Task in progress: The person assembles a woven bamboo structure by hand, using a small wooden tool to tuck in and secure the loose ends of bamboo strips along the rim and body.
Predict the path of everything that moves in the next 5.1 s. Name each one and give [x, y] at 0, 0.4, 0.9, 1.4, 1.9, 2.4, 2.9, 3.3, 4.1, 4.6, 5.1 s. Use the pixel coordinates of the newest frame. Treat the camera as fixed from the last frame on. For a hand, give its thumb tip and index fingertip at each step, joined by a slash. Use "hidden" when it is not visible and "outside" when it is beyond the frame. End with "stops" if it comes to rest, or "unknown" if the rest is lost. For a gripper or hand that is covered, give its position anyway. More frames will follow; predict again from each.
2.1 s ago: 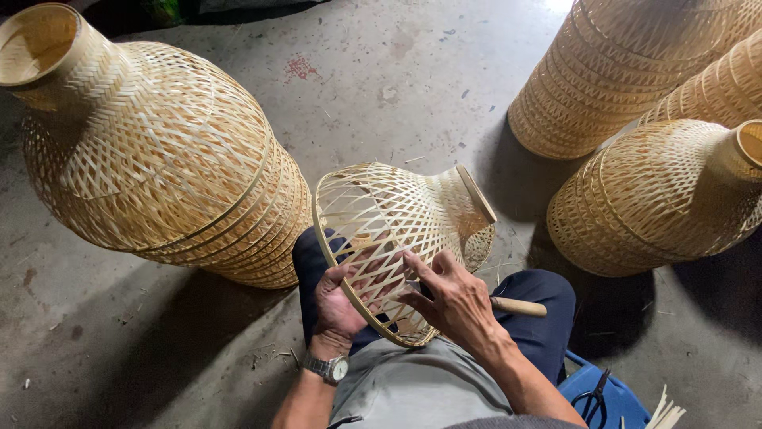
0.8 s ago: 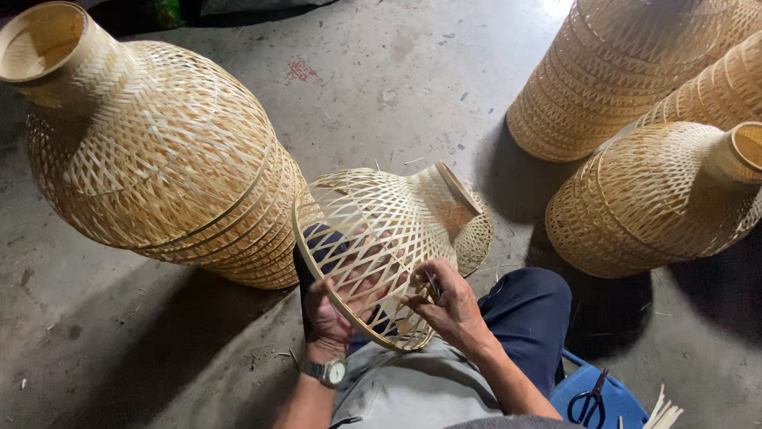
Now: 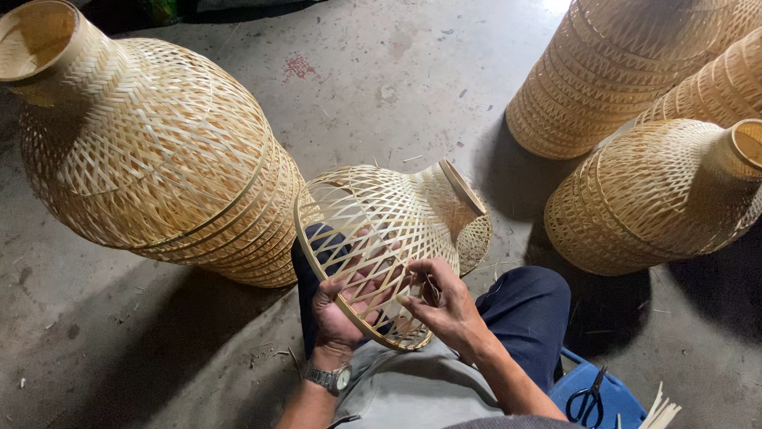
open-weave bamboo lampshade: [386, 243] [385, 244] [390, 244] [402, 244] [402, 239] [402, 239] [395, 245] [398, 245] [400, 249] [412, 247] [407, 245]
small wooden-handled knife: [433, 290] [439, 282] [488, 215] [492, 207] [469, 335] [471, 344] [474, 276] [454, 297] [502, 226] [534, 290] [509, 319]
left hand: [337, 285]/[366, 236] [329, 277]/[362, 230] [294, 234]/[350, 208] [330, 254]/[374, 239] [337, 255]/[382, 237] [334, 260]/[378, 233] [306, 243]/[343, 223] [304, 244]/[348, 216] [295, 245]/[359, 222] [345, 264]/[389, 257] [349, 266]/[402, 255]
right hand: [400, 301]/[409, 272] [413, 297]/[414, 273] [460, 213]/[471, 194] [464, 205]/[480, 210] [419, 293]/[415, 263] [409, 306]/[405, 272] [447, 278]/[450, 252] [425, 290]/[433, 282] [471, 221]/[491, 217] [456, 263]/[465, 234] [420, 317]/[423, 273]

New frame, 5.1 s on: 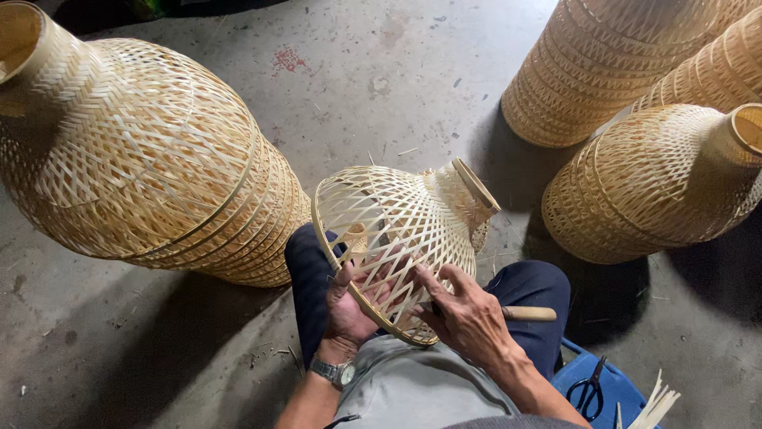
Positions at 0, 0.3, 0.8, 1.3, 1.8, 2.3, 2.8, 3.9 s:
open-weave bamboo lampshade: [401, 241] [402, 240] [400, 241] [397, 240] [398, 238] [411, 235] [420, 231] [411, 236]
small wooden-handled knife: [506, 312] [506, 319] [501, 323] [496, 329] [496, 329] [511, 313] [508, 305] [478, 326]
left hand: [342, 264]/[397, 251] [345, 264]/[398, 251] [350, 265]/[399, 253] [350, 265]/[396, 252] [350, 268]/[392, 251] [364, 276]/[406, 253] [356, 280]/[415, 264] [358, 276]/[411, 264]
right hand: [417, 313]/[418, 269] [414, 315]/[421, 267] [412, 313]/[423, 266] [413, 315]/[423, 267] [413, 315]/[421, 266] [424, 298]/[438, 255] [408, 302]/[423, 244] [431, 292]/[433, 261]

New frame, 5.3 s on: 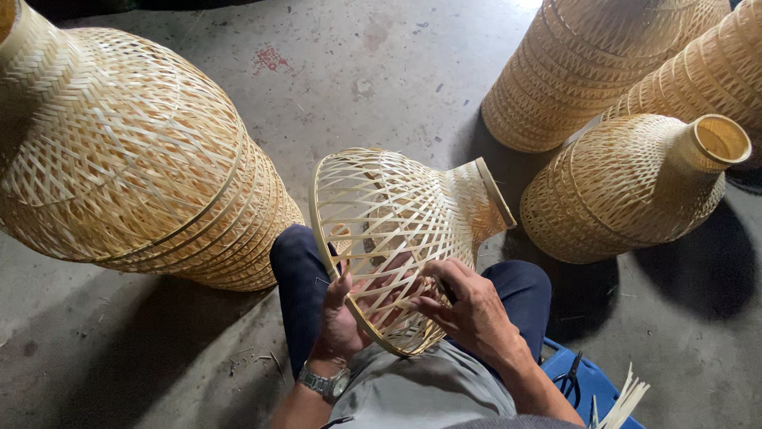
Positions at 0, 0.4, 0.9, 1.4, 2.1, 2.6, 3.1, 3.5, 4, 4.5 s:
open-weave bamboo lampshade: [402, 236] [404, 237] [400, 237] [400, 237] [410, 232] [410, 233] [414, 235] [411, 234] [386, 233] [386, 236]
small wooden-handled knife: [449, 292] [446, 288] [450, 301] [456, 304] [458, 289] [456, 289] [453, 277] [455, 279] [467, 334] [448, 292]
left hand: [341, 272]/[404, 259] [342, 274]/[406, 258] [339, 270]/[402, 256] [336, 269]/[399, 255] [341, 276]/[397, 266] [341, 275]/[399, 262] [343, 281]/[399, 257] [345, 286]/[395, 263] [319, 288]/[367, 264] [329, 290]/[377, 262]
right hand: [415, 302]/[426, 271] [416, 304]/[424, 272] [412, 315]/[424, 282] [416, 309]/[428, 280] [420, 305]/[422, 258] [415, 303]/[422, 270] [419, 292]/[425, 250] [418, 292]/[423, 257] [413, 306]/[410, 258] [408, 311]/[410, 253]

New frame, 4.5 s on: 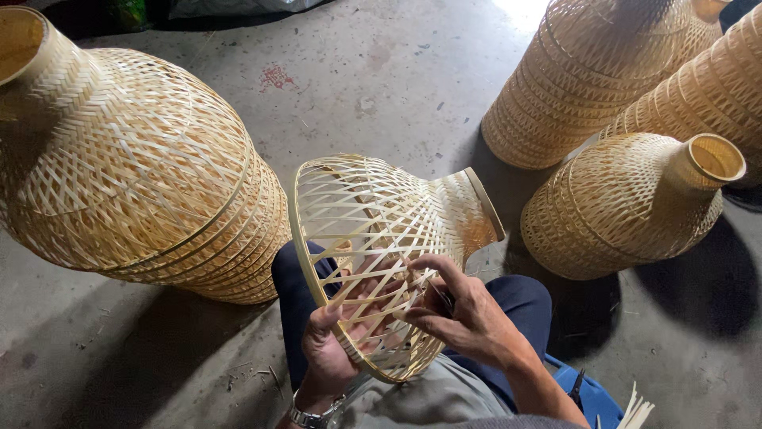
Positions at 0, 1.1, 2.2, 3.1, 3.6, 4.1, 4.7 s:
open-weave bamboo lampshade: [387, 248] [373, 250] [390, 249] [381, 263] [384, 258] [414, 243] [404, 257]
small wooden-handled knife: [448, 304] [444, 331] [465, 356] [509, 239] [497, 228] [507, 212] [509, 220]
left hand: [331, 302]/[378, 274] [323, 315]/[356, 294] [321, 320]/[363, 285] [293, 267]/[330, 243] [266, 260]/[332, 235] [325, 258]/[351, 241] [336, 274]/[377, 249]
right hand: [409, 322]/[410, 265] [404, 355]/[397, 282] [415, 344]/[405, 265] [476, 234]/[495, 202] [463, 220]/[472, 222] [477, 206]/[495, 216] [478, 214]/[491, 225]

